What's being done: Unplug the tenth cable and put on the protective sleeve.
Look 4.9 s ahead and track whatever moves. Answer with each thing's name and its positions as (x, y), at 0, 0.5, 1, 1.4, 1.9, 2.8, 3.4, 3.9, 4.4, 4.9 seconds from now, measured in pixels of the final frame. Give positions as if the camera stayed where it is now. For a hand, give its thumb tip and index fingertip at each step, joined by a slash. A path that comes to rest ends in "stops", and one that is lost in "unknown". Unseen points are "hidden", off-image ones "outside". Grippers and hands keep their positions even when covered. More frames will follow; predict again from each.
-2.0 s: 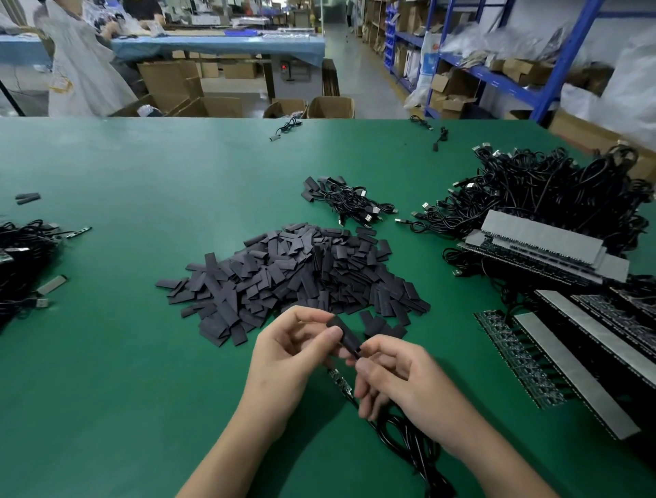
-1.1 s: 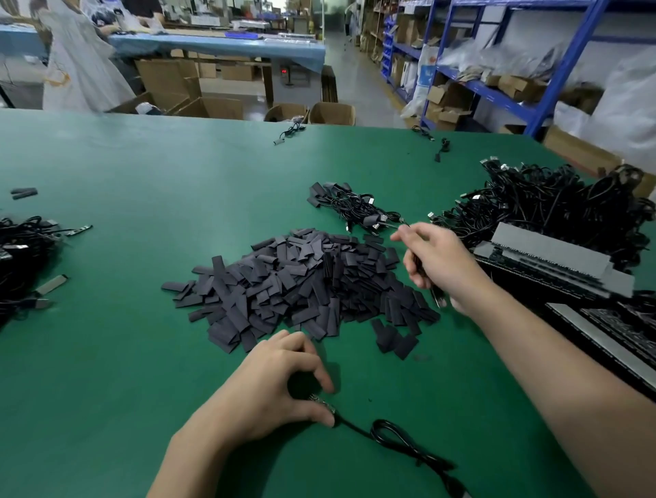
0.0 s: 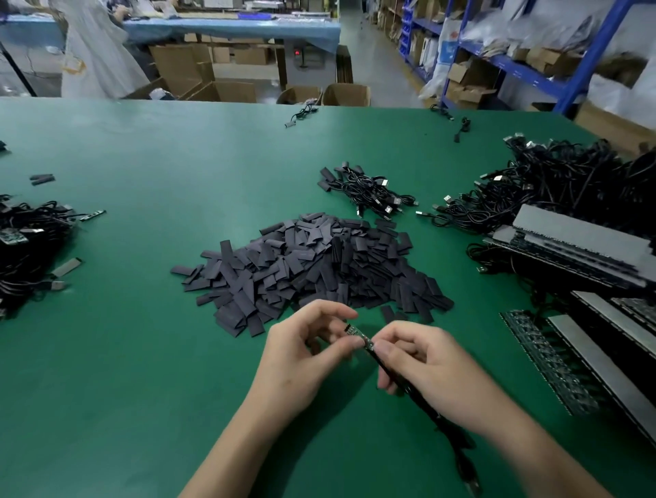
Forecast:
black USB cable with small circuit board: (422, 402) (483, 460) (498, 466) (496, 471) (486, 455) (494, 463) (491, 460) (490, 458) stops
black protective sleeve: hidden hidden (369, 335) (379, 356) (367, 353) (375, 360) (374, 363) (371, 363) (370, 363) (367, 370)
left hand: (362, 342)/(355, 321) (321, 314)/(338, 295) (363, 341)/(361, 334) (377, 362)/(373, 351) (378, 363)/(371, 344) (386, 369)/(382, 347) (386, 373)/(382, 350) (382, 373)/(378, 354) (382, 374)/(378, 354) (383, 378)/(378, 362)
right hand: (374, 342)/(373, 360) (381, 345)/(388, 364) (396, 340)/(395, 353) (385, 352)/(386, 365) (396, 350)/(400, 358) (387, 359)/(383, 366) (381, 361)/(385, 368) (383, 364)/(383, 368) (381, 363)/(382, 365) (379, 368)/(388, 379)

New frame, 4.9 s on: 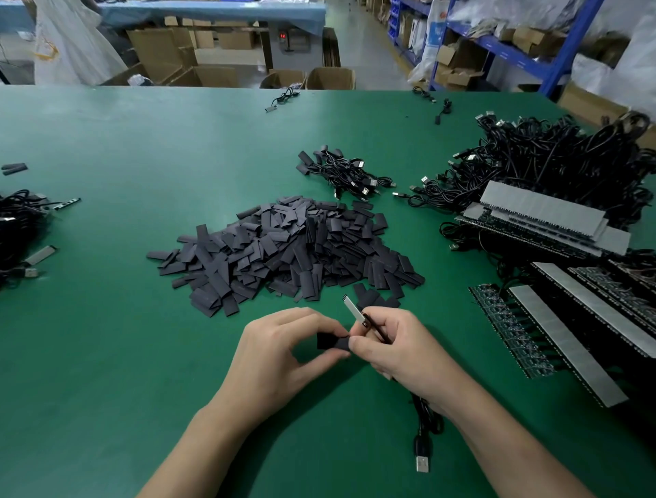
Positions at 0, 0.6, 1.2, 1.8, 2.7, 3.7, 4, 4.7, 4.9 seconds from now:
black USB cable with small circuit board: (424, 409) (424, 407) (425, 407) (433, 406) stops
black protective sleeve: (334, 342) (337, 342) (333, 339) (319, 317) (325, 333) stops
left hand: (348, 348)/(344, 334) (344, 348)/(346, 334) (342, 343)/(340, 333) (324, 325)/(325, 306) (337, 341)/(333, 325) (341, 342)/(338, 328) (344, 344)/(340, 330) (344, 341)/(341, 328) (342, 337)/(338, 326)
right hand: (347, 340)/(354, 349) (351, 342)/(351, 345) (348, 335)/(350, 344) (356, 330)/(374, 348) (356, 336)/(380, 354) (361, 336)/(362, 355) (358, 334)/(358, 354) (357, 332)/(354, 352) (357, 332)/(351, 348)

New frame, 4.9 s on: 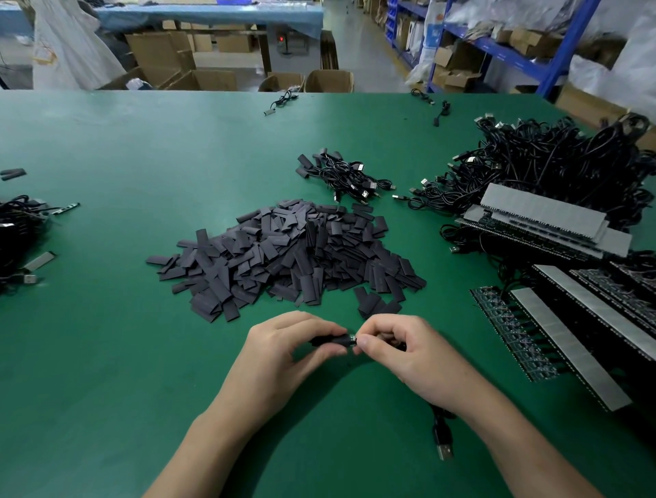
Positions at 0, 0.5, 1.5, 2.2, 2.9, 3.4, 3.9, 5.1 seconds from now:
black USB cable with small circuit board: (437, 411) (435, 408) (431, 420) (437, 418) (437, 414) (435, 412) (428, 405) (423, 408)
black protective sleeve: (331, 341) (335, 342) (332, 344) (332, 351) (333, 343) (332, 342) (331, 335) (339, 314)
left hand: (344, 342)/(340, 331) (347, 341)/(341, 328) (347, 345)/(340, 331) (350, 356)/(348, 347) (351, 347)/(346, 332) (349, 343)/(345, 331) (350, 342)/(343, 319) (324, 316)/(323, 298)

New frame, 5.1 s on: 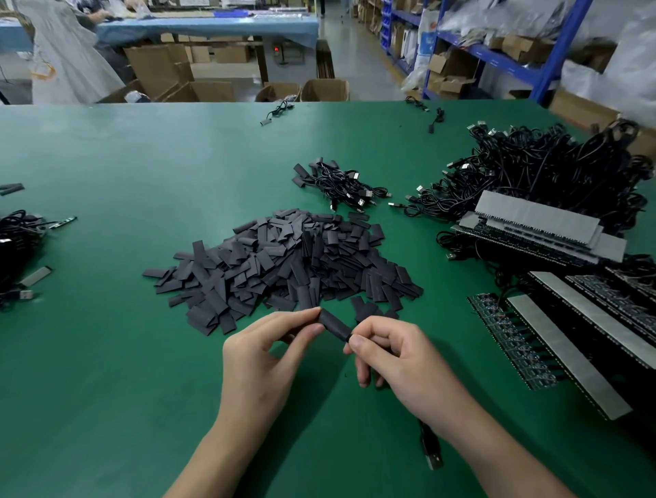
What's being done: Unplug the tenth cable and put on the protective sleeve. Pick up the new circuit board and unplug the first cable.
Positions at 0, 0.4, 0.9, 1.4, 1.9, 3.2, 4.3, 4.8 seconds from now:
black USB cable with small circuit board: (420, 421) (412, 414) (343, 351) (378, 256) (337, 178) hidden hidden hidden
black protective sleeve: (335, 325) (335, 323) (278, 300) hidden hidden hidden hidden hidden
circuit board panel with attached cables: (537, 218) (537, 218) (537, 218) (537, 218) (537, 218) (536, 214) (615, 31) (569, 110)
left hand: (320, 328)/(319, 310) (321, 327)/(324, 309) (265, 303)/(268, 292) (311, 323)/(308, 305) (320, 322)/(318, 306) (412, 332)/(413, 329) (522, 181)/(534, 197) (499, 184)/(528, 196)
right hand: (352, 337)/(347, 354) (351, 336)/(342, 351) (339, 365)/(339, 367) (370, 263)/(372, 270) (320, 148)/(340, 148) (515, 237)/(544, 198) (595, 67)/(639, 16) unknown

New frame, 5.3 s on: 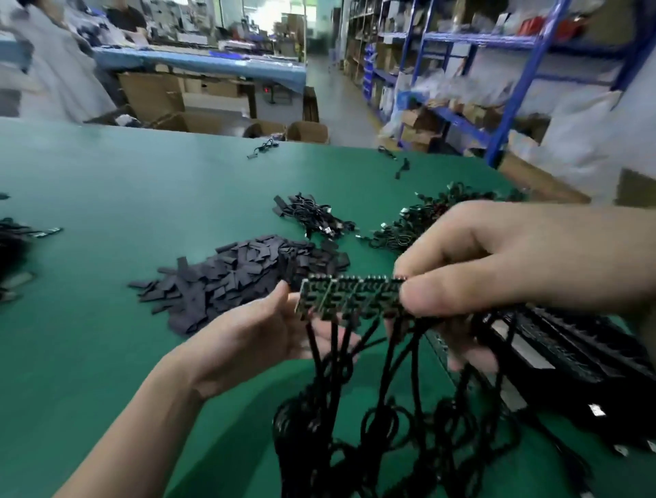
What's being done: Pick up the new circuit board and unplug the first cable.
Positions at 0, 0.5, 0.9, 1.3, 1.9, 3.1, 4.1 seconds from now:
circuit board panel with attached cables: (364, 298) (325, 343) (323, 355) (301, 352) (301, 356) (310, 361) (310, 361)
black USB cable with small circuit board: hidden hidden hidden hidden (258, 422) (386, 394) (357, 388)
black protective sleeve: hidden hidden hidden hidden hidden (272, 311) (286, 341)
left hand: (291, 282)/(313, 304) (270, 328)/(294, 342) (286, 344)/(288, 357) (276, 340)/(279, 348) (268, 327)/(274, 333) (279, 310)/(270, 304) (291, 348)/(291, 336)
right hand: (392, 280)/(423, 343) (301, 331)/(315, 354) (305, 352)/(315, 358) (277, 346)/(284, 352) (276, 347)/(276, 339) (321, 320)/(324, 341) (309, 340)/(326, 362)

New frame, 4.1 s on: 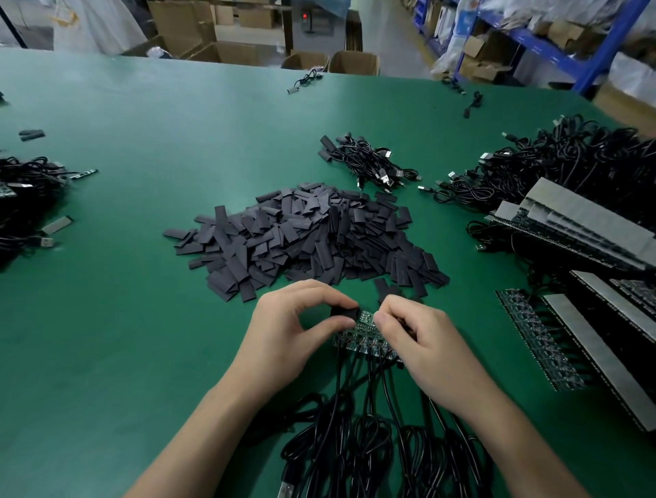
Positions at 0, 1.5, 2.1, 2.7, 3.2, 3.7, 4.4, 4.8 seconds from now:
black USB cable with small circuit board: (436, 380) (432, 381) (435, 364) (435, 365) (424, 363) (413, 366) (387, 329) (353, 329)
black protective sleeve: (344, 313) (349, 329) (348, 324) (349, 321) (361, 300) (360, 300) (325, 277) (282, 258)
left hand: (351, 322)/(351, 307) (363, 335)/(363, 318) (362, 328)/(359, 315) (361, 323)/(358, 310) (348, 305)/(340, 279) (344, 300)/(344, 279) (308, 272)/(308, 268) (264, 255)/(265, 253)
right hand: (373, 315)/(395, 343) (371, 328)/(384, 350) (378, 320)/(379, 337) (375, 319)/(373, 332) (385, 309)/(372, 323) (370, 312)/(366, 334) (369, 339)/(363, 324) (363, 362)/(364, 348)

